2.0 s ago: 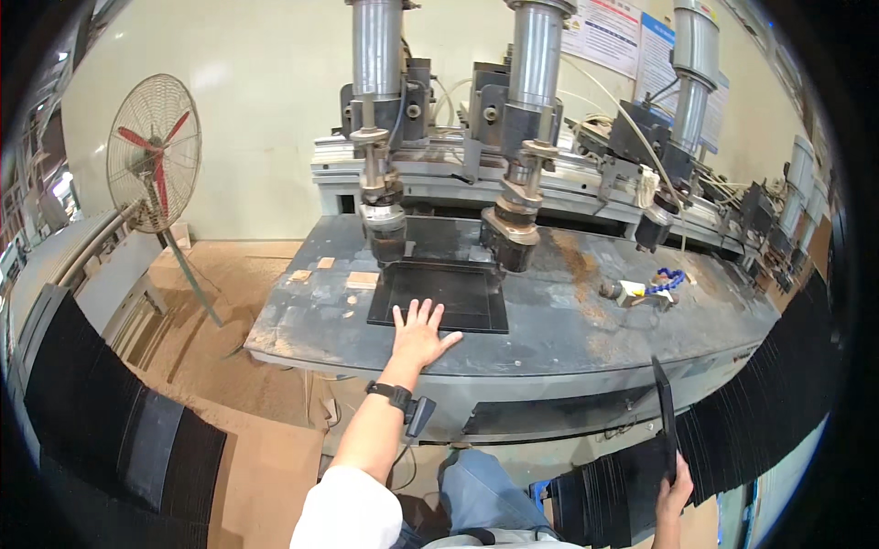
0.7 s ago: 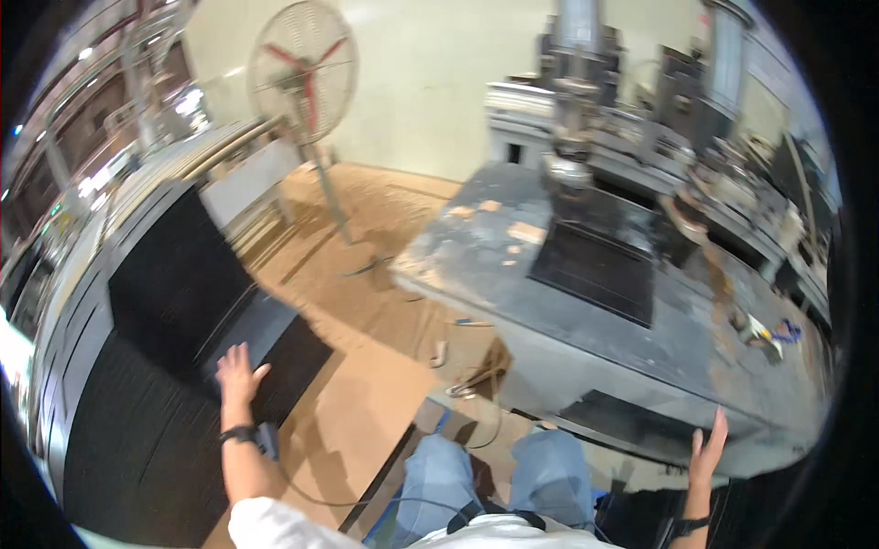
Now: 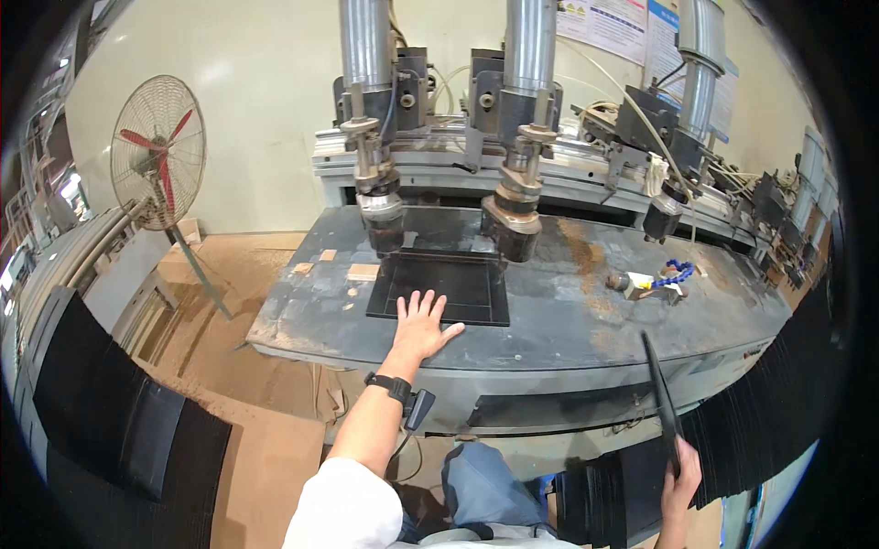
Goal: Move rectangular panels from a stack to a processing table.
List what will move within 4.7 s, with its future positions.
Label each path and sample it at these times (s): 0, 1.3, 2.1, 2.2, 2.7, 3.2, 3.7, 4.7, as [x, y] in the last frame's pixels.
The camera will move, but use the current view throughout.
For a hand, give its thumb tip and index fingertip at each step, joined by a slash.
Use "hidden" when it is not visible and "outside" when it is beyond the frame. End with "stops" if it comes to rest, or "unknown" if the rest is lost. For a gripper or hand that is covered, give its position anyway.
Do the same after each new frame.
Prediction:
black rectangular panel: [663, 401] [442, 286] [442, 286] [433, 291] [417, 394] [161, 429] [146, 429] [146, 429]
black rectangular panel: hidden hidden [594, 345] [565, 338] [454, 293] [441, 281] [438, 289] [374, 425]
black rectangular panel: hidden hidden hidden hidden hidden hidden [643, 479] [475, 299]
left hand: [464, 330]/[440, 298] [175, 449]/[155, 431] [459, 340]/[440, 305] [457, 344]/[438, 309] [387, 436]/[399, 418] [171, 459]/[162, 443] [190, 436]/[170, 418] [337, 451]/[346, 438]
right hand: [672, 468]/[679, 440] [611, 464]/[638, 429] [641, 401]/[633, 376] [625, 380]/[610, 356] [475, 328]/[473, 304] [471, 321]/[467, 290] [625, 509]/[655, 480] [498, 333]/[491, 313]

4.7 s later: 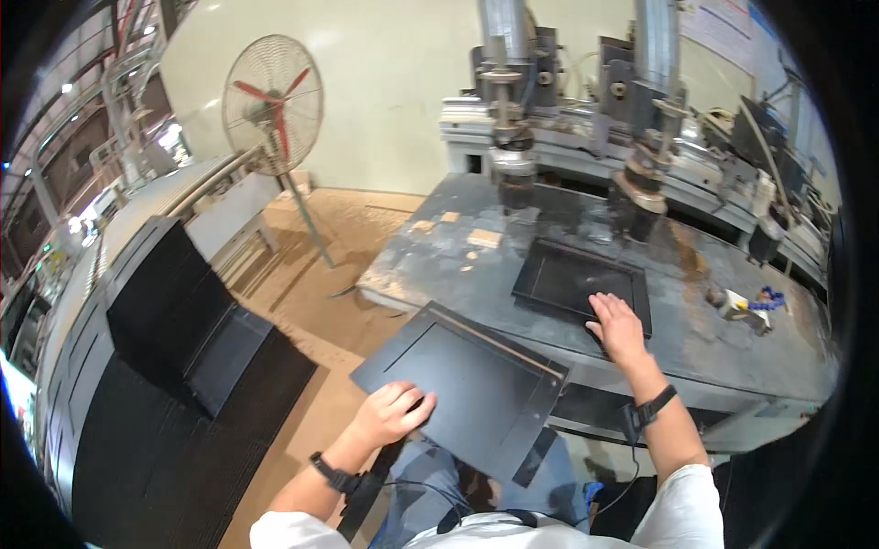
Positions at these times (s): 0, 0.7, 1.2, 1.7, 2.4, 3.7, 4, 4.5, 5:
black rectangular panel: [464, 390] [222, 352] [222, 352] [222, 352] hidden hidden hidden hidden hidden
black rectangular panel: [582, 285] [550, 268] [550, 268] [550, 268] [254, 355] [219, 356] [219, 356] hidden hidden
black rectangular panel: hidden hidden [673, 523] [693, 380] [550, 263] [549, 270] [499, 368] [221, 351] [215, 353]
black rectangular panel: hidden hidden hidden hidden hidden [717, 399] [604, 306] [546, 261] [544, 267]
left hand: [420, 409]/[433, 398] [243, 382]/[220, 361] [258, 364]/[238, 329] [567, 317]/[547, 278] [252, 388]/[253, 368] [561, 322]/[544, 282] [457, 397]/[476, 383] [223, 371]/[219, 355] [267, 366]/[253, 341]
right hand: [598, 324]/[595, 302] [635, 383]/[640, 353] outside/[663, 537] [711, 461]/[717, 434] [576, 307]/[577, 282] [717, 467]/[723, 437] [617, 338]/[608, 314] [568, 308]/[572, 281] [633, 532]/[675, 506]

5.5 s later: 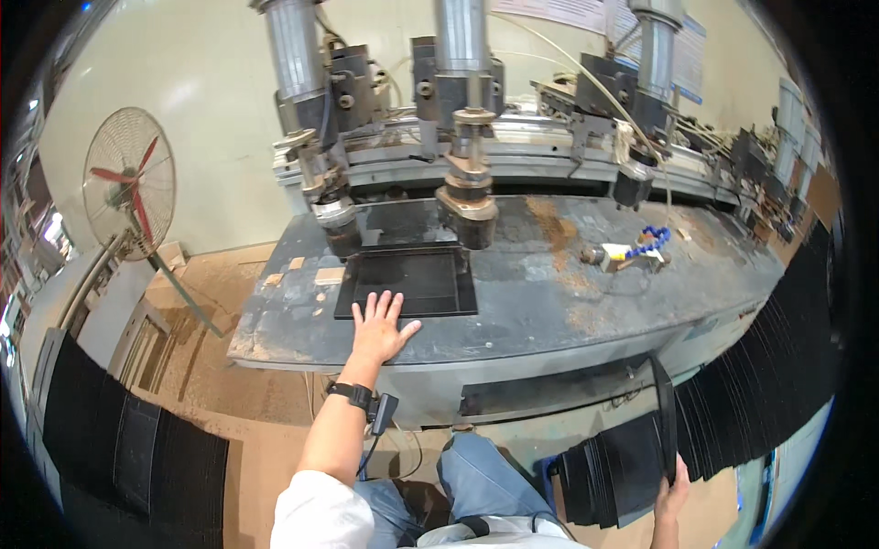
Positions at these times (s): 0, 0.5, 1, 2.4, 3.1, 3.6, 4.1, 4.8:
black rectangular panel: [407, 281] [385, 400] [136, 438] [133, 444] hidden hidden hidden hidden
black rectangular panel: [666, 416] [441, 302] [405, 279] [390, 364] [130, 450] stops
black rectangular panel: hidden hidden hidden [458, 300] [405, 280] [405, 280] [405, 280] [379, 393]
black rectangular panel: hidden hidden hidden hidden hidden hidden [812, 236] [439, 302]
left hand: [419, 325]/[397, 295] [354, 440]/[362, 416] [150, 464]/[141, 449] [393, 399]/[400, 373] [152, 455]/[142, 440] [156, 449]/[132, 438] [426, 323]/[407, 296] [364, 435]/[370, 417]
right hand: [665, 482]/[675, 453] [490, 325]/[474, 307] [445, 315]/[439, 285] [500, 316]/[477, 300] [457, 289]/[438, 258] unknown

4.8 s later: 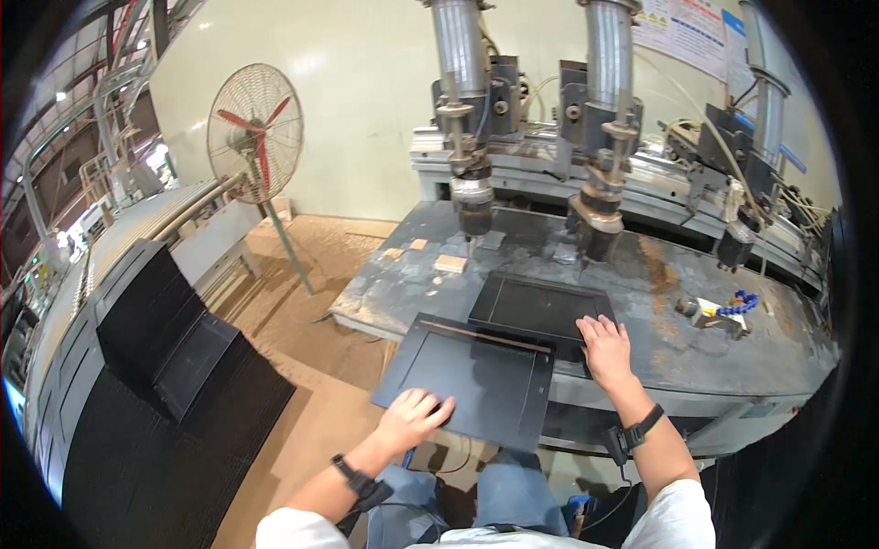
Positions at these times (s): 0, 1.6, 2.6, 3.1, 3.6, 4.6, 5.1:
black rectangular panel: [467, 380] [181, 363] hidden hidden hidden hidden hidden
black rectangular panel: [544, 312] [513, 285] [189, 362] [189, 355] [189, 355] hidden hidden
black rectangular panel: hidden [775, 315] [519, 285] [519, 285] [519, 285] [192, 351] [183, 353]
left hand: [436, 416]/[449, 401] [519, 324]/[507, 292] [211, 378]/[194, 361] [266, 361]/[250, 337] [534, 328]/[517, 295] [196, 375]/[190, 356] [257, 370]/[249, 347]

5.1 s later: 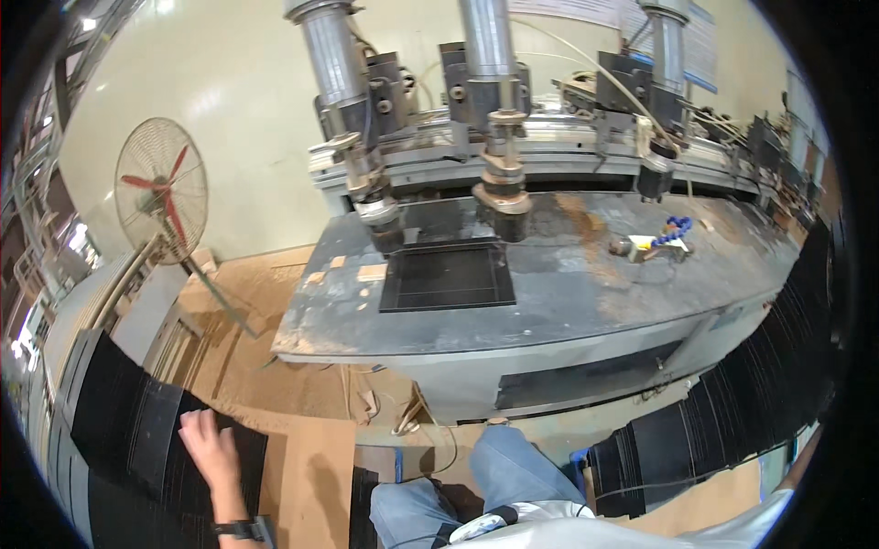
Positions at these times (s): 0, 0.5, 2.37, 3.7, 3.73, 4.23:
black rectangular panel: hidden [743, 239] [142, 431] stops
left hand: [222, 435]/[207, 415] [467, 317]/[442, 290] [478, 318]/[457, 290] [164, 450]/[142, 438] [165, 449]/[143, 437] [449, 321]/[431, 294]

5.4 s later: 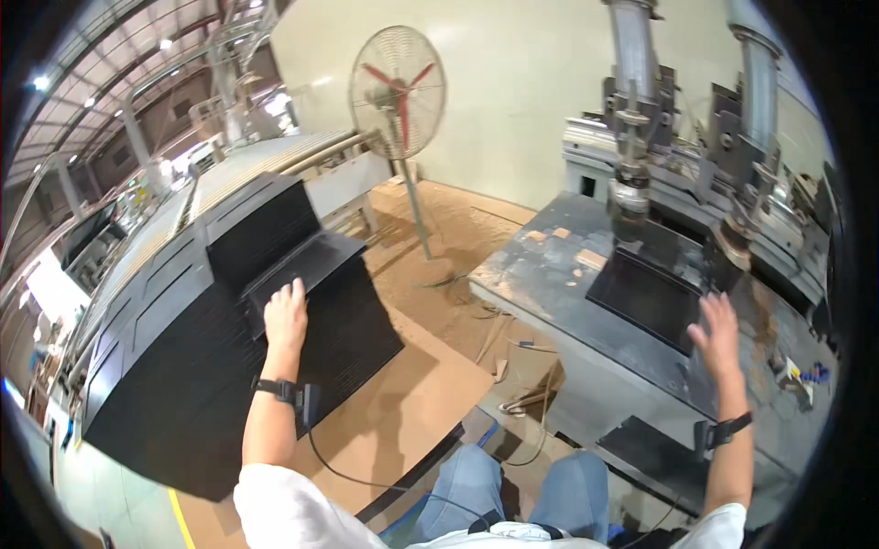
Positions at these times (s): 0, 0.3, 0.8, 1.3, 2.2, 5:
black rectangular panel: [647, 298] [647, 298] [647, 298] [604, 369] [296, 269] hidden
black rectangular panel: hidden hidden hidden [716, 351] [652, 294] [652, 294]
left hand: [310, 300]/[300, 284] [312, 299]/[295, 280] [643, 351]/[644, 315] [565, 397]/[589, 377] [308, 290]/[298, 276] [630, 344]/[634, 311]

